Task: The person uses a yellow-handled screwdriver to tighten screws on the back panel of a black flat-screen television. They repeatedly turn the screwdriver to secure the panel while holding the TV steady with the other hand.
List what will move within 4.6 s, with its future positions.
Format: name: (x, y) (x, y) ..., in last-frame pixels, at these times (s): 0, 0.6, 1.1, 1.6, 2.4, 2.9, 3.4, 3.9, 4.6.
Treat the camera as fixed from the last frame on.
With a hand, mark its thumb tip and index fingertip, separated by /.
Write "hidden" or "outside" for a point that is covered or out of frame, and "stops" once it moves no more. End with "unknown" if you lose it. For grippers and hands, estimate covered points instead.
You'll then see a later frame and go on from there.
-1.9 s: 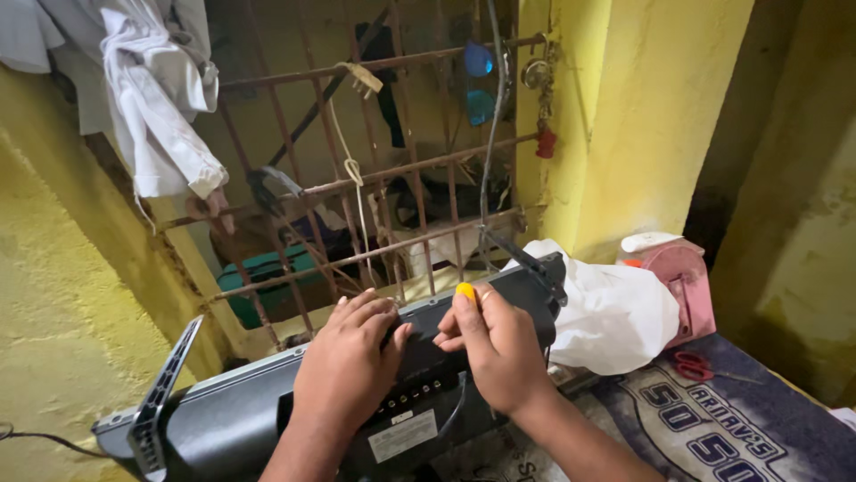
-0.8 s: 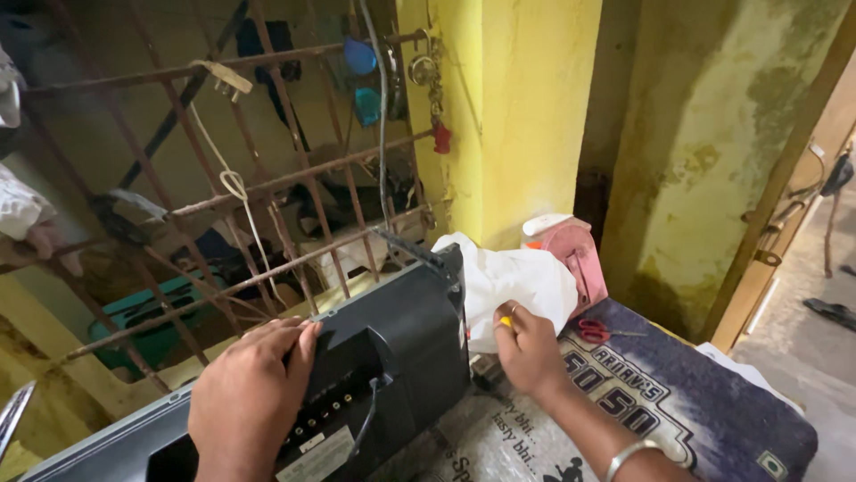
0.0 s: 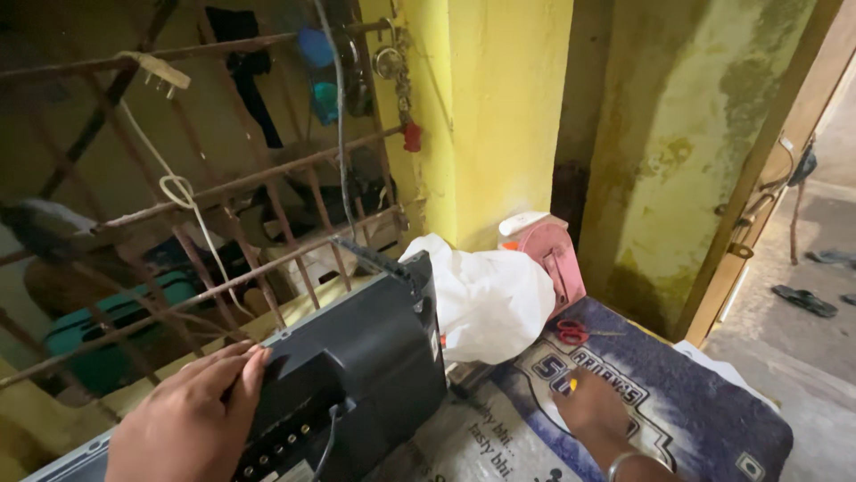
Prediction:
yellow-handled screwdriver: (572, 384) (584, 403) (602, 397) (592, 389) (566, 276) (339, 279) (277, 396) (264, 390) (262, 383)
black flat-screen television: (288, 431) (283, 429) (284, 430) (278, 431) (259, 436) (218, 465) (243, 456) (240, 455) (236, 445)
left hand: (266, 358)/(253, 360) (265, 357)/(252, 357) (268, 358)/(256, 355) (261, 355)/(246, 357) (268, 349)/(258, 353) (245, 365)/(236, 367) (234, 370)/(238, 371) (218, 379)/(215, 357) (147, 467)/(146, 445)
right hand: (554, 395)/(570, 383) (552, 417)/(580, 398) (573, 402)/(600, 388) (589, 391)/(594, 393) (549, 261)/(561, 270) (291, 270)/(301, 283) (220, 319)/(229, 335) (191, 321)/(194, 334) (166, 341)/(176, 356)

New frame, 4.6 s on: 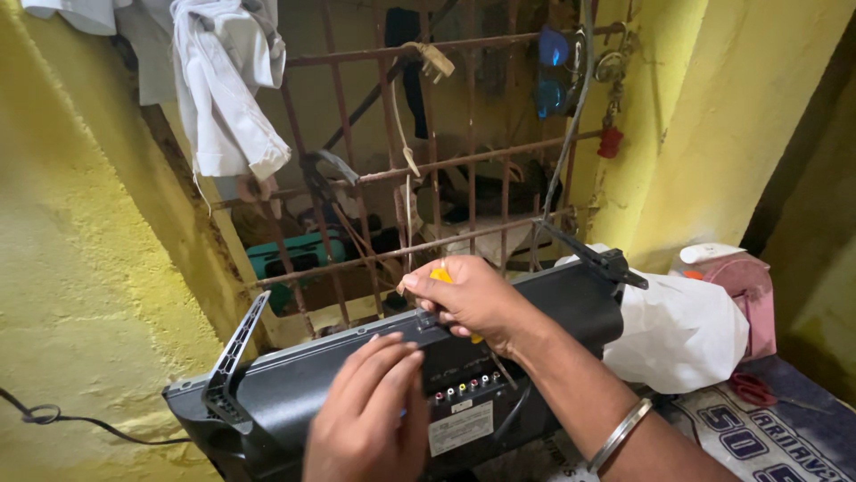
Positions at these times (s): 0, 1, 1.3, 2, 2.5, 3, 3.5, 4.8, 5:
yellow-handled screwdriver: (475, 336) (473, 341) (476, 341) (475, 338) (473, 338) (477, 333) (477, 334) (311, 311) (290, 324)
black flat-screen television: (448, 382) (427, 394) (425, 392) (423, 388) (421, 391) (423, 387) (423, 391) (426, 392) (439, 403)
left hand: (413, 375)/(415, 357) (183, 399)/(167, 363) (186, 387)/(199, 362) (200, 391)/(223, 363) (201, 389)/(222, 362) (239, 413)/(218, 355) (207, 380)/(228, 358) (219, 390)/(231, 363) (228, 392)/(235, 364)
right hand: (409, 279)/(407, 294) (406, 287)/(403, 299) (408, 287)/(406, 299) (407, 283)/(405, 295) (408, 283)/(407, 294) (414, 282)/(412, 290) (421, 283)/(423, 299) (263, 337)/(272, 340) (241, 350)/(253, 356)

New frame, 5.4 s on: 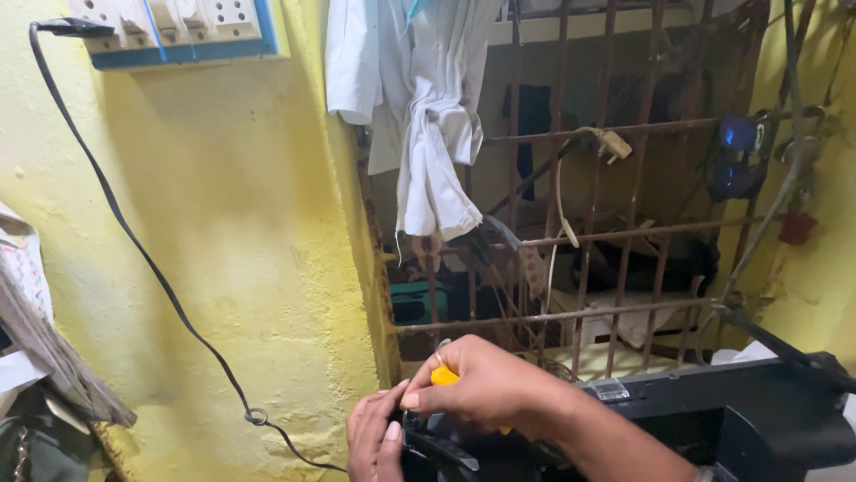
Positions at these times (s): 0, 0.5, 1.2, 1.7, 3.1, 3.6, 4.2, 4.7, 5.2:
yellow-handled screwdriver: (445, 378) (443, 389) (439, 396) (436, 393) (425, 367) (424, 374) (421, 381) (418, 382) (409, 388)
black flat-screen television: (649, 428) (641, 426) (632, 430) (632, 433) (637, 445) (636, 444) (643, 447) stops
right hand: (410, 401)/(416, 410) (410, 417)/(419, 423) (416, 426)/(424, 421) (418, 430)/(424, 424) (409, 325)/(413, 334) (405, 331)/(411, 340) (403, 341)/(411, 345) (401, 345)/(409, 345) (391, 349)/(394, 347)

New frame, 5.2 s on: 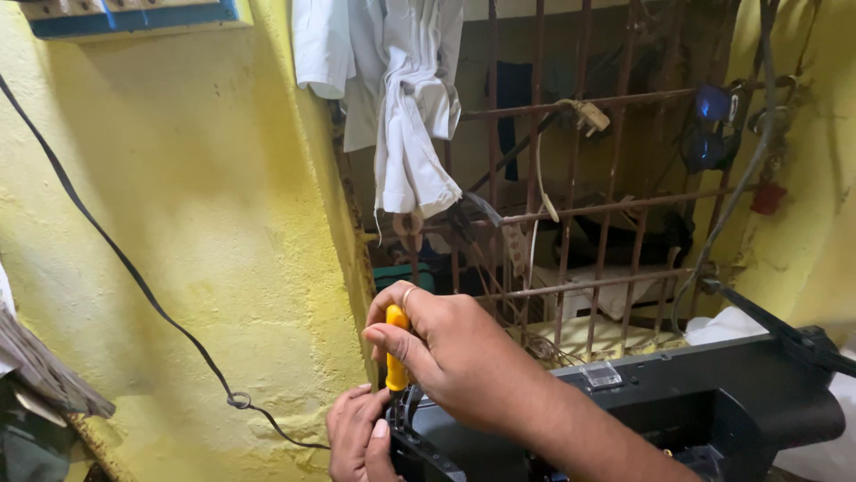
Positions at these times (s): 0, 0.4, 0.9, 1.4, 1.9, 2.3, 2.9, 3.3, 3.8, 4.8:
yellow-handled screwdriver: (396, 370) (392, 374) (391, 385) (385, 399) (380, 407) (375, 417) (369, 396) (367, 412) (367, 418) (388, 383)
black flat-screen television: (631, 422) (632, 425) (634, 427) (635, 429) (639, 431) (632, 432) (623, 436) (634, 434) (613, 441) (638, 430)
left hand: (384, 425)/(385, 391) (380, 430)/(381, 396) (380, 438)/(379, 404) (382, 444)/(382, 412) (380, 452)/(380, 417) (382, 449)/(385, 416) (379, 452)/(380, 414) (374, 449)/(374, 410) (375, 449)/(388, 407) (370, 446)/(377, 404)
right hand: (375, 330)/(379, 327) (370, 336)/(374, 329) (367, 346)/(374, 339) (354, 364)/(363, 350) (366, 375)/(352, 345) (351, 383)/(352, 356) (335, 409)/(352, 377) (355, 371)/(340, 383) (335, 382)/(332, 372) (390, 345)/(366, 334)

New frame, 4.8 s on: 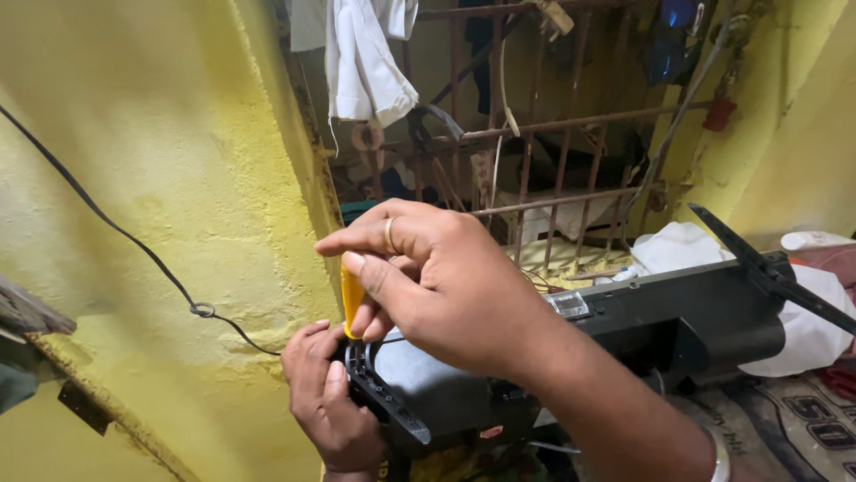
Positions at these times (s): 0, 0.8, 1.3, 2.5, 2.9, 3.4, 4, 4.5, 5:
yellow-handled screwdriver: (352, 303) (340, 297) (342, 310) (340, 311) (319, 307) (317, 293) (315, 293) (308, 297) (319, 299)
black flat-screen television: (602, 341) (601, 333) (590, 338) (596, 345) (586, 348) (578, 352) (581, 351) (577, 348) (583, 343)
left hand: (339, 366)/(345, 327) (342, 373)/(344, 328) (340, 370)/(343, 327) (342, 382)/(341, 337) (348, 380)/(344, 337) (346, 385)/(350, 342) (350, 386)/(347, 341) (345, 384)/(351, 336) (348, 377)/(342, 330)
right hand: (352, 263)/(326, 252) (337, 266)/(312, 253) (313, 277)/(323, 265) (322, 261)/(325, 260) (305, 275)/(295, 267) (279, 310)/(298, 297) (277, 309)/(293, 278) (283, 311)/(309, 300) (311, 269)/(294, 267)

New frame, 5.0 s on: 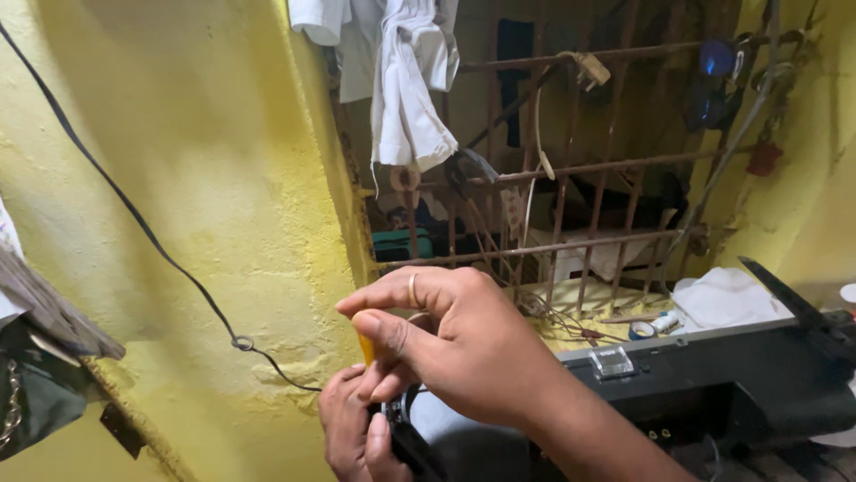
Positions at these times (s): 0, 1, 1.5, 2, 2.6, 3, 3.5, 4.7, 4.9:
yellow-handled screwdriver: (366, 348) (372, 325) (383, 348) (387, 347) (392, 351) (384, 339) (390, 325) (389, 349) (393, 347)
black flat-screen television: (622, 402) (618, 406) (633, 403) (632, 405) (625, 405) (634, 402) (620, 410) (641, 417) (639, 416)
left hand: (384, 422)/(379, 372) (380, 417)/(385, 371) (382, 413)/(380, 372) (367, 405)/(373, 369) (366, 405)/(356, 362) (364, 405)/(358, 375) (367, 406)/(361, 373) (369, 410)/(369, 379) (369, 407)/(369, 378)
right hand: (362, 320)/(345, 316) (350, 334)/(369, 322) (377, 314)/(367, 306) (378, 319)/(357, 305) (369, 321)/(379, 310) (382, 310)/(364, 294) (368, 331)/(366, 303) (366, 316)/(383, 304) (369, 315)/(368, 290)

